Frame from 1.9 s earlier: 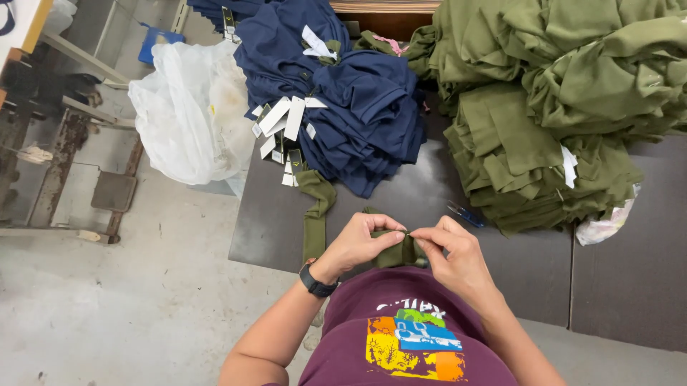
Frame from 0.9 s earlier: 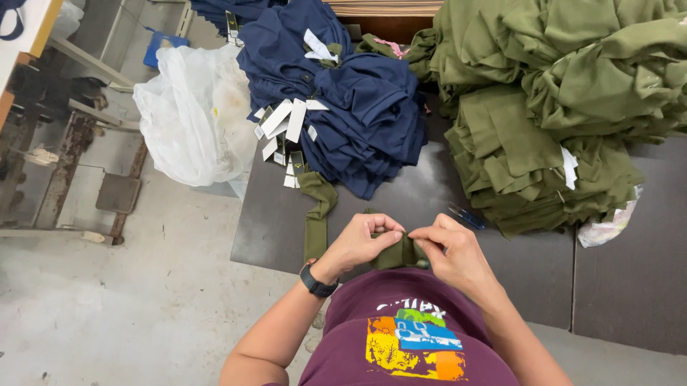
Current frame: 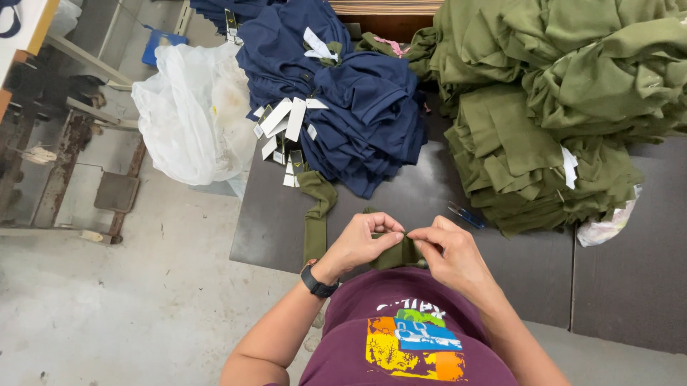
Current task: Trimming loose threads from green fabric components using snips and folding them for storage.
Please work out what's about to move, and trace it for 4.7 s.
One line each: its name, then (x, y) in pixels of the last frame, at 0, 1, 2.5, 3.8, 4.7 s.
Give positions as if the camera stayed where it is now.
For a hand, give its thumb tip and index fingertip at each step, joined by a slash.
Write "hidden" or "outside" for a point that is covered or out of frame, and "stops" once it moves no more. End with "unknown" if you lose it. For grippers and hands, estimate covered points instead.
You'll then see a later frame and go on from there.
small olive green fabric piece: (396, 251) (397, 252) (400, 252) (402, 244) (392, 235)
left hand: (399, 235)/(403, 232) (400, 234)/(403, 229) (402, 238)/(404, 232) (404, 228)/(407, 223) (393, 270)/(405, 260)
right hand: (420, 243)/(409, 239) (418, 242)/(409, 238) (418, 243)/(410, 241) (412, 231)/(408, 225) (434, 241)/(418, 248)

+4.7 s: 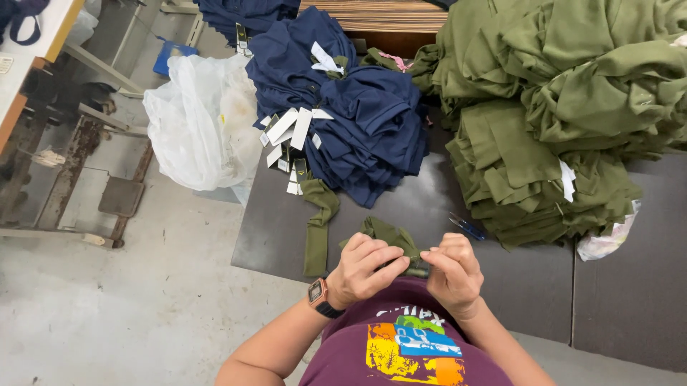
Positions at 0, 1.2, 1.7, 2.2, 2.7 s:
small olive green fabric piece: (395, 240) (395, 261) stops
left hand: (396, 273)/(408, 264) (404, 247)/(406, 246) (401, 246)/(402, 246) stops
right hand: (436, 247)/(420, 254) (417, 241)/(412, 245) (413, 245)/(407, 248) (410, 243)/(406, 248) (408, 241)/(405, 245)

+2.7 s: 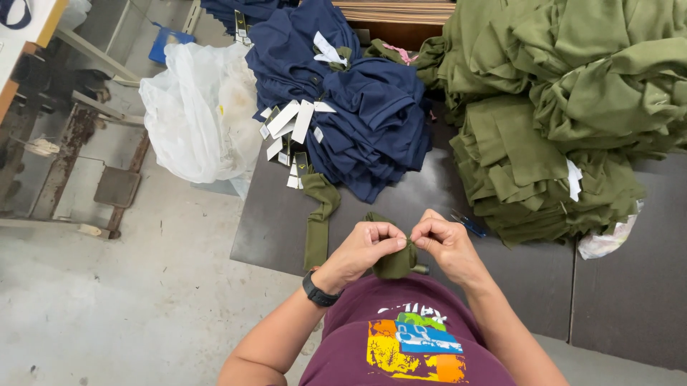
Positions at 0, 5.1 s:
small olive green fabric piece: (395, 258) (372, 232)
left hand: (403, 241)/(405, 243) (371, 206)/(372, 207)
right hand: (412, 239)/(410, 243) (673, 276)/(661, 267)

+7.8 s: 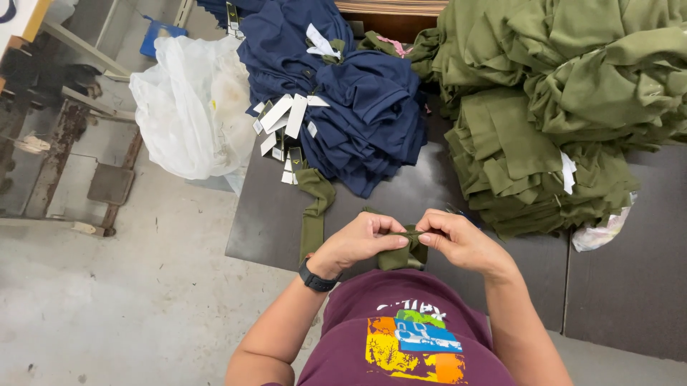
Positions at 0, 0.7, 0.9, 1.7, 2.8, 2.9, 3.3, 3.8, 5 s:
small olive green fabric piece: (400, 251) (395, 244) (396, 243) (392, 243) (404, 234) (404, 233) (408, 232) (409, 232) (391, 249)
threaded sewing needle: (448, 210) (426, 209) (421, 216) (418, 210) hidden hidden hidden hidden (410, 230)
left hand: (408, 240)/(408, 238) (403, 232)/(405, 230) (403, 229)/(404, 228) (399, 223)/(400, 222) (389, 257)/(403, 257) (389, 252)/(401, 256) (391, 247)/(403, 251) (394, 229)/(407, 235) (398, 229)/(402, 228)
right hand: (418, 236)/(423, 245) (422, 227)/(420, 230) (413, 237)/(413, 235) (409, 233)/(410, 231) (436, 228)/(429, 237) (432, 227)/(428, 236) (432, 225)/(425, 230) (425, 221)/(417, 225) (423, 237)/(416, 235)

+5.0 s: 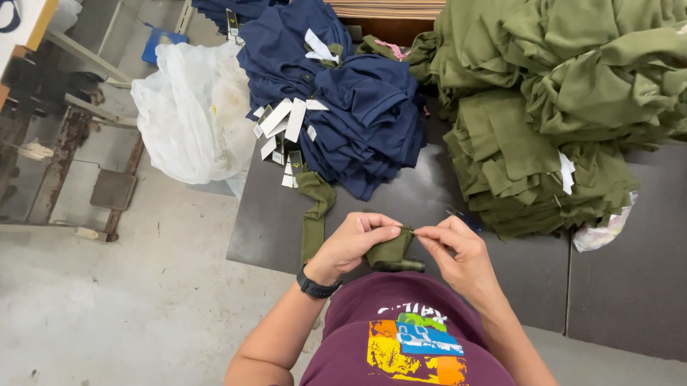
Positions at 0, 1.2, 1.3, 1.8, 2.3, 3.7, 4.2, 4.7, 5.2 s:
small olive green fabric piece: (391, 249) (397, 248) (397, 249) (397, 253) (401, 253) (398, 247) (395, 240) (381, 234) (383, 234)
left hand: (398, 229)/(402, 228) (404, 237)/(407, 230) (404, 234)/(407, 227) (406, 237)/(408, 232) (412, 238)/(413, 237) (407, 229)/(406, 228) (400, 217)/(400, 217) (370, 206)/(371, 204) (379, 210)/(379, 208)
right hand: (423, 236)/(415, 234) (417, 237)/(412, 235) (417, 236)/(411, 235) (422, 234)/(418, 239) (426, 231)/(419, 236) (420, 226)/(417, 220) (457, 220)/(457, 238) (614, 244)/(602, 251) (499, 229)/(496, 232)

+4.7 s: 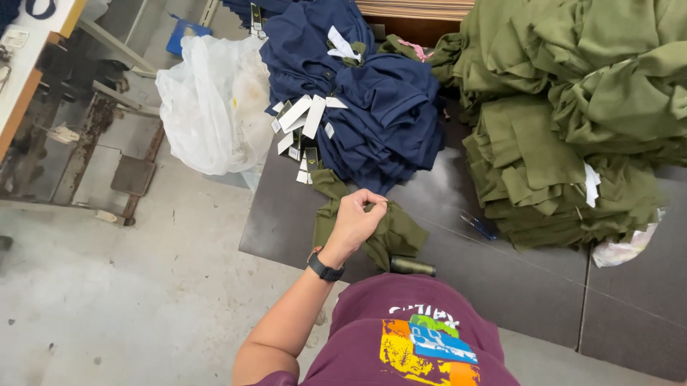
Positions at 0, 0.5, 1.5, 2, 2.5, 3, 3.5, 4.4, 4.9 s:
small olive green fabric piece: (394, 233) (396, 233) (406, 240) (407, 241) (405, 239) (406, 238) (405, 242) (406, 240) (410, 246)
left hand: (384, 204)/(386, 202) (394, 208)/(394, 207) (412, 219)/(410, 212) (417, 222)/(411, 212) (416, 219)/(407, 205) (409, 221)/(402, 203) (412, 226)/(406, 208) (417, 218)/(405, 206) (425, 221)/(411, 212)
right hand: (639, 257)/(626, 264) (517, 234)/(514, 237) (425, 219)/(426, 217) (428, 221)/(430, 217) (427, 227)/(424, 221) (436, 231)/(433, 233) (442, 218)/(439, 222) (434, 230)/(430, 231) (426, 232)/(423, 233)

